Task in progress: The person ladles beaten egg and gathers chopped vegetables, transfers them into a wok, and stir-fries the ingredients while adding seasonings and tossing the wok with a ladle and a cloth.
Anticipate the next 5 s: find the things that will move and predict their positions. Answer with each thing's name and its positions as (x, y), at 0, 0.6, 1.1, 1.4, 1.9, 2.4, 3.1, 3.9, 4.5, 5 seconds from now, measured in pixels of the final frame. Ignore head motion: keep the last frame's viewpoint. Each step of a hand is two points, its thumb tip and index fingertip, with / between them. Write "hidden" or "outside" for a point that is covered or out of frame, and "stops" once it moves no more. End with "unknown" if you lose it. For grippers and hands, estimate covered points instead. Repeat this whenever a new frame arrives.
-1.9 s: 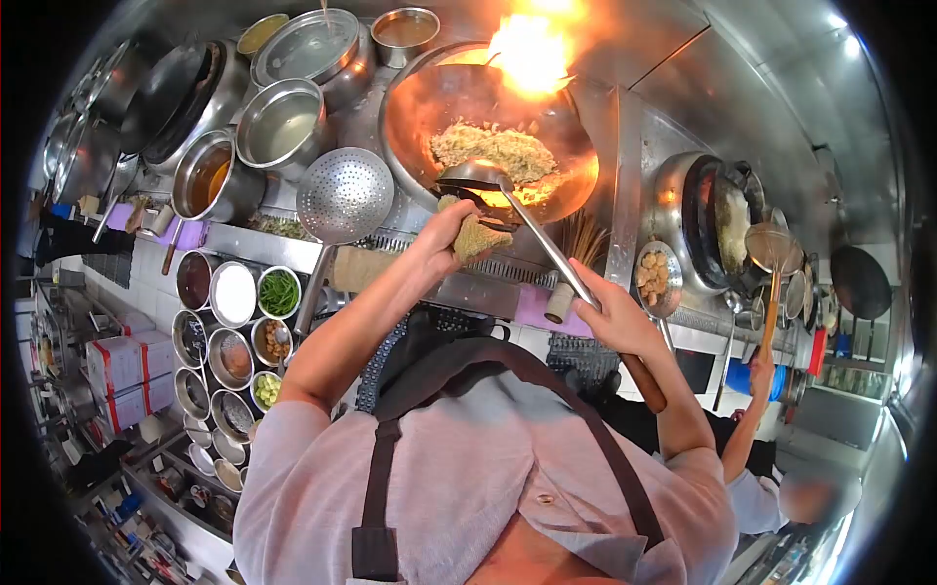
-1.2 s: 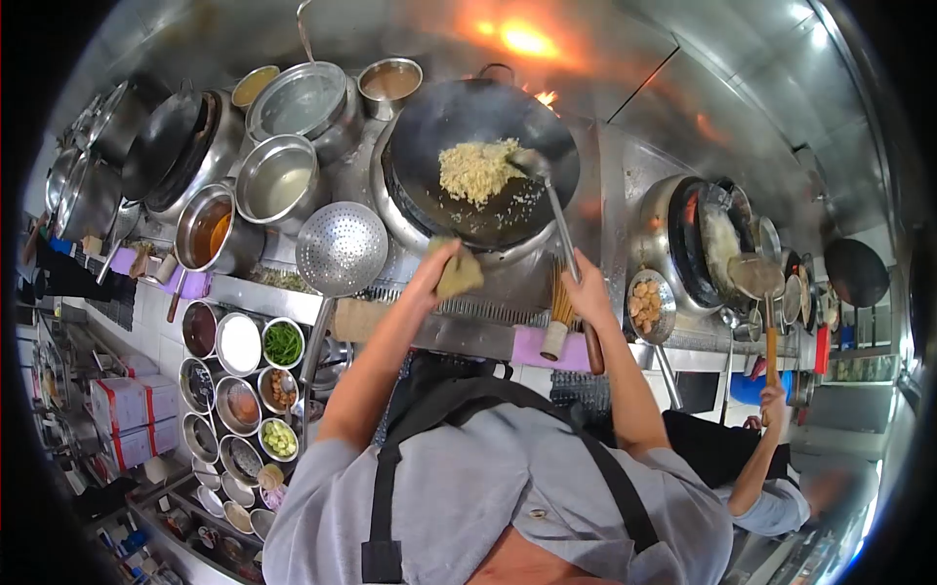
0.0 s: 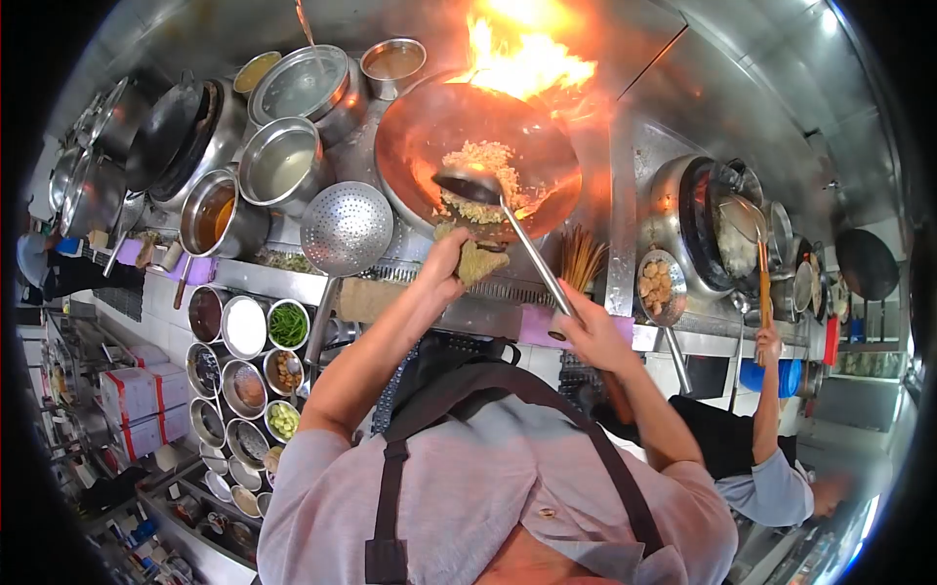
large black wok: (477, 161) (487, 170) (485, 137) stops
long metal ladle with wooden handle: (539, 263) (552, 266) (542, 252) (562, 199) (525, 172) (573, 181) (520, 173) (530, 207) (557, 174) (542, 236)
olive-green cloth: (474, 257) (476, 258) (472, 231) (426, 282) (394, 331) (387, 333) (396, 335) (393, 317) (379, 314) (472, 233)
stir-fried egg and vegetable mixture: (480, 175) (488, 157) (475, 150) (473, 144) (477, 149) (480, 146) (482, 149) (476, 141) (483, 150) (487, 169)
left hand: (473, 234)/(491, 235) (475, 237)/(493, 242) (473, 212)/(482, 212) (423, 263)/(438, 266) (383, 313)/(411, 310) (378, 314)/(405, 313) (392, 318)/(410, 318) (388, 301)/(407, 303) (362, 290)/(387, 289) (470, 202)/(485, 209)
right hand: (560, 318)/(562, 275) (573, 303)/(572, 262) (559, 290)/(565, 252) (565, 238)/(560, 217) (525, 196)/(523, 194) (574, 203)/(566, 192) (524, 196)/(520, 195) (534, 231)/(542, 206) (551, 185)/(558, 167) (555, 282)/(560, 242)

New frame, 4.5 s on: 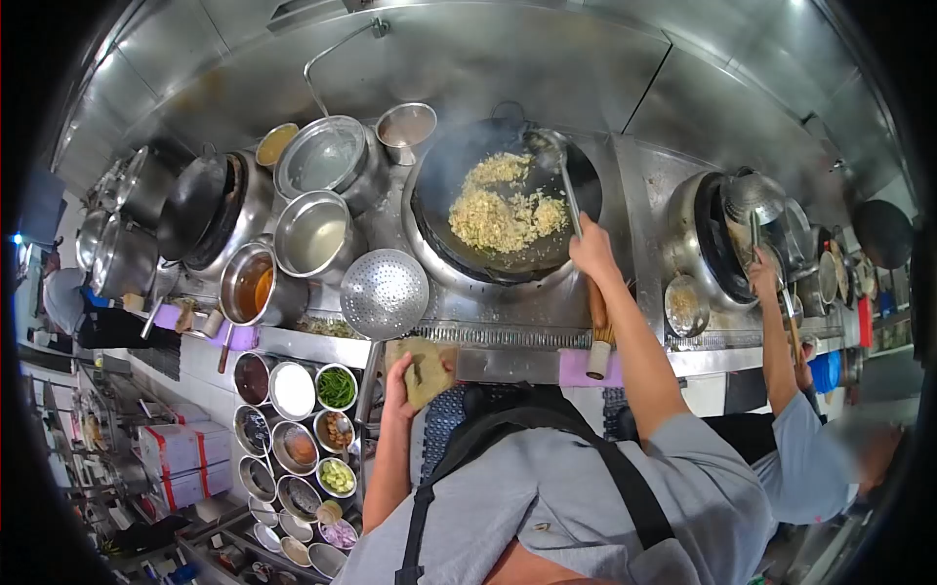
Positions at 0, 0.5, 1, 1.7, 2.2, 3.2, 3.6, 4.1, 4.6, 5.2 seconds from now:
large black wok: (507, 197) (509, 195) (512, 217) (512, 230) (513, 198) stops
long metal ladle with wooden handle: (575, 222) (569, 284) (568, 269) (568, 273) (606, 246) (588, 242) (575, 251) (568, 238) (550, 253) (584, 298)
olive-green cloth: (425, 373) (504, 288) (507, 328) (509, 355) (491, 334) (456, 389) (453, 386) (451, 393) (469, 382) (458, 390)
stir-fried egg and vegetable mixture: (504, 209) (510, 227) (517, 188) (520, 175) (519, 202) (509, 214) (512, 210) (511, 205) (508, 218) (519, 206)
left hand: (407, 353)/(430, 349) (499, 260)/(513, 264) (505, 313)/(515, 309) (510, 334)/(516, 317) (484, 310)/(495, 312) (449, 372)/(458, 369) (445, 370)/(457, 367) (442, 376)/(452, 373) (463, 364)/(472, 363) (448, 372)/(459, 369)
right hand: (572, 234)/(576, 215) (586, 325)/(586, 287) (580, 308)/(582, 272) (582, 315)/(584, 278) (609, 270)/(619, 239) (595, 268)/(588, 253) (578, 273)/(573, 268) (566, 251)/(576, 230) (557, 264)/(550, 237) (606, 319)/(597, 285)

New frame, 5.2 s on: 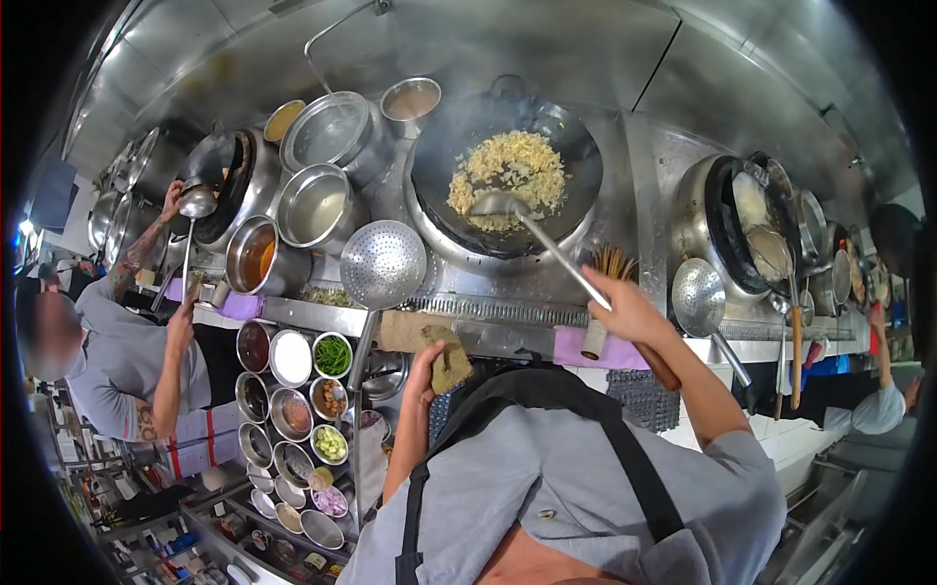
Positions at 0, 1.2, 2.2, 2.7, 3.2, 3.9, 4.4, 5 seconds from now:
large black wok: (507, 173) (507, 173) (496, 180) (494, 200) (504, 170) (512, 169) (507, 170) (503, 203)
long metal ladle with wooden handle: (574, 272) (556, 222) (560, 279) (572, 308) (586, 302) (575, 206) (560, 270) (566, 253)
olive-green cloth: (448, 361) (461, 331) (488, 277) (489, 293) (495, 266) (451, 335) (497, 260) (495, 326)
stir-fried egg and vegetable mixture: (507, 175) (504, 187) (501, 190) (500, 206) (507, 183) (503, 182) (504, 197) (517, 143)
left hand: (438, 343)/(451, 341) (446, 311)/(466, 309) (486, 262)/(502, 265) (487, 267)/(500, 268) (493, 247)/(503, 249) (438, 313)/(457, 313) (494, 235)/(505, 239) (493, 297)/(506, 292)
right hand: (596, 295)/(589, 260) (563, 237)/(563, 221) (568, 311)/(571, 271) (589, 338)/(586, 299) (609, 349)/(607, 304) (566, 220)/(566, 216) (577, 315)/(578, 279) (579, 298)/(586, 258)

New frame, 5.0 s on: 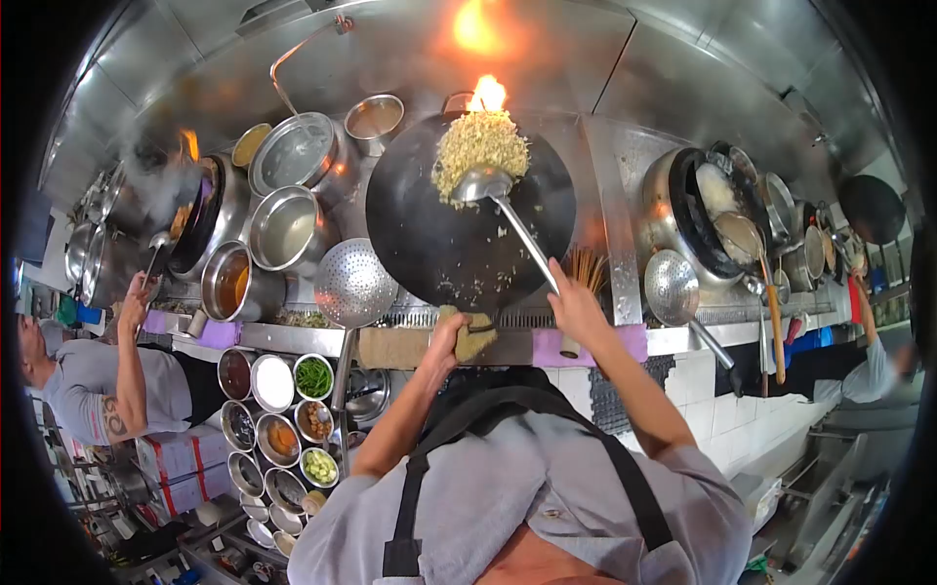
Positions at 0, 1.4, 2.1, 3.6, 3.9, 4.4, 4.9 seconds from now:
large black wok: (470, 212) (472, 178) (472, 178) (464, 213) (469, 180) stops
long metal ladle with wooden handle: (536, 256) (527, 225) (543, 196) (524, 259) (547, 279) (512, 235) (527, 222)
olive-green cloth: (471, 333) (426, 356) (460, 283) (465, 336) (461, 272) (424, 370) (445, 368)
stir-fried egg and vegetable mixture: (480, 152) (472, 185) (474, 185) (465, 166) (471, 186) (461, 192) (471, 192)
left hand: (468, 306)/(479, 300) (417, 340)/(429, 340) (443, 255)/(462, 260) (460, 308)/(470, 296) (455, 247)/(465, 250) (413, 352)/(426, 349) (431, 352)/(442, 349)
right hand: (552, 299)/(556, 258) (531, 242)/(521, 232) (544, 215)/(551, 192) (542, 304)/(546, 266) (568, 320)/(567, 286) (516, 260)/(515, 238) (535, 239)/(530, 240)

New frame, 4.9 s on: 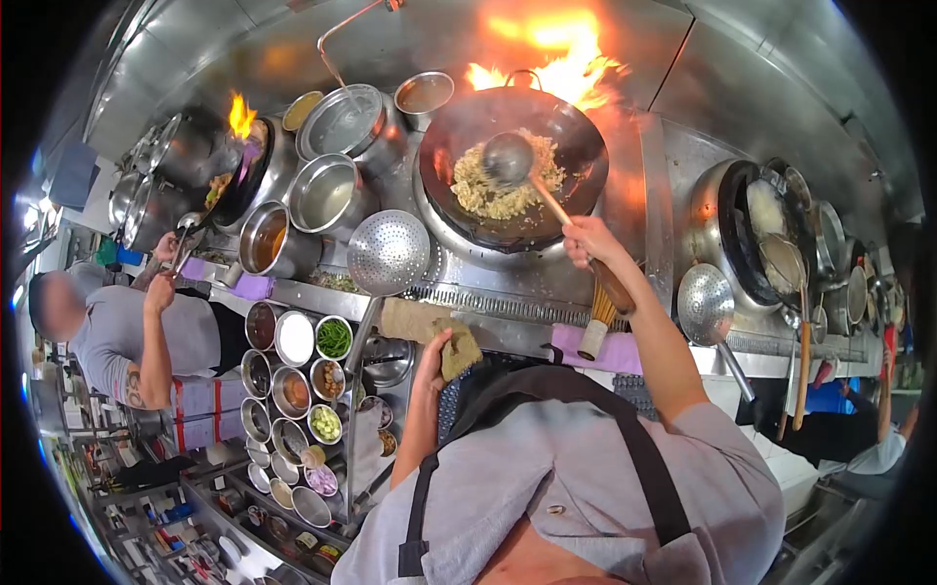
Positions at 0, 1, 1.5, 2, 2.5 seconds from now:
large black wok: (512, 167) (492, 190) (489, 200) (482, 199) (492, 181)
long metal ladle with wooden handle: (559, 214) (566, 300) (566, 293) (518, 289) (526, 301)
olive-green cloth: (458, 348) (496, 274) (465, 286) (453, 312) (481, 257)
stir-fried egg and vegetable mixture: (505, 177) (502, 197) (489, 190) (489, 200) (474, 208)
left hand: (447, 331)/(459, 330) (489, 251)/(510, 253) (464, 270)/(477, 265) (458, 296)/(464, 282) (478, 243)/(489, 241)
right hand: (565, 232)/(561, 233) (593, 351)/(587, 315) (565, 345)/(581, 312) (514, 293)/(506, 288) (534, 315)/(518, 304)

